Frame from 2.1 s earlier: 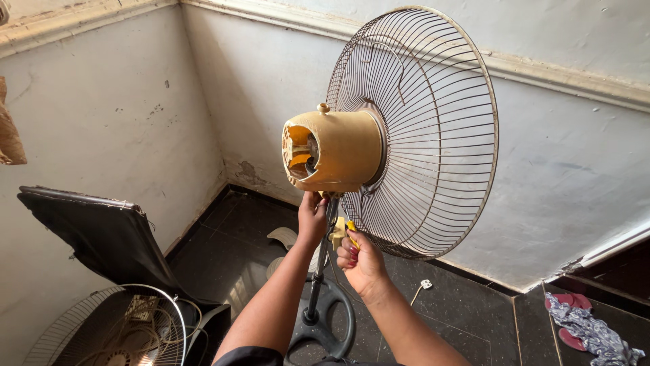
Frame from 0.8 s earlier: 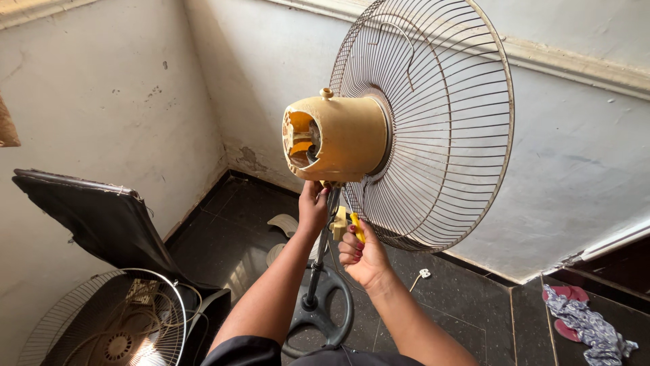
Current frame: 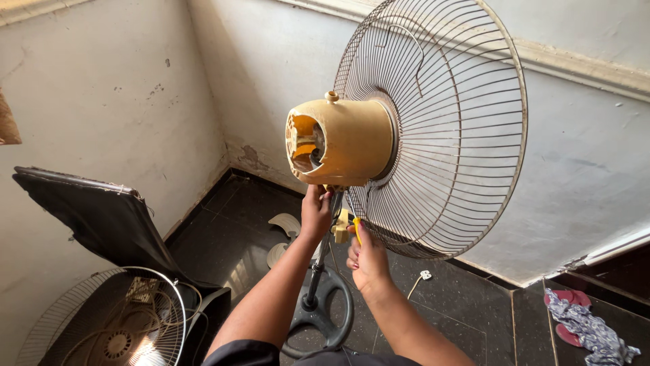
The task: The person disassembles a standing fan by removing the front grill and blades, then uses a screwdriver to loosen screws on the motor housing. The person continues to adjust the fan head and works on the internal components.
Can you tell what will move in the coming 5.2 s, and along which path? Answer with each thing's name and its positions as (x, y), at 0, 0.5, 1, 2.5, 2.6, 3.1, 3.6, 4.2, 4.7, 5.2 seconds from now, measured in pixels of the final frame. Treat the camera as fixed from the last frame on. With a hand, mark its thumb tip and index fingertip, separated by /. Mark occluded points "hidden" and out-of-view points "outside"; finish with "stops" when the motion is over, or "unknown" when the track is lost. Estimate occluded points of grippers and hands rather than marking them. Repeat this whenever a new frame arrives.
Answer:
yellow-handled screwdriver: (357, 224) (352, 223) (354, 221) (356, 269) (362, 280) (386, 312) outside outside outside outside
left hand: (327, 193)/(325, 179) (326, 191)/(324, 176) (326, 192)/(325, 176) (318, 220)/(307, 206) (306, 247)/(299, 235) (289, 304)/(288, 291) outside/(260, 358) outside outside outside
right hand: (361, 226)/(351, 232) (359, 224)/(347, 231) (354, 225)/(348, 228) (358, 265)/(351, 281) (364, 279)/(361, 294) (380, 316)/(381, 326) outside outside outside outside

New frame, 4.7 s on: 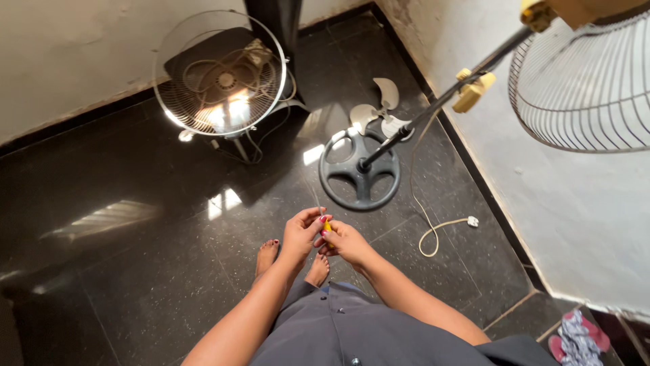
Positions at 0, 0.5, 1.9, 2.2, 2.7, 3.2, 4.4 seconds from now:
yellow-handled screwdriver: (326, 224) (327, 206) (283, 78) (282, 77) (267, 76) stops
standing fan with yellow motor housing and rear grill: (574, 15) (574, 15) (574, 15) (574, 15) (574, 15) (574, 15) outside
left hand: (322, 219)/(323, 210) (323, 202)/(326, 198) (268, 100)/(268, 100) (263, 93)/(265, 95) (276, 89)/(280, 89) (346, 82)/(351, 86) (495, 34)/(496, 33)
right hand: (326, 232)/(318, 233) (325, 221)/(321, 219) (279, 87)/(284, 81) (281, 82)/(288, 75) (301, 99)/(306, 94) (406, 123)/(407, 122) (455, 74)/(465, 66)

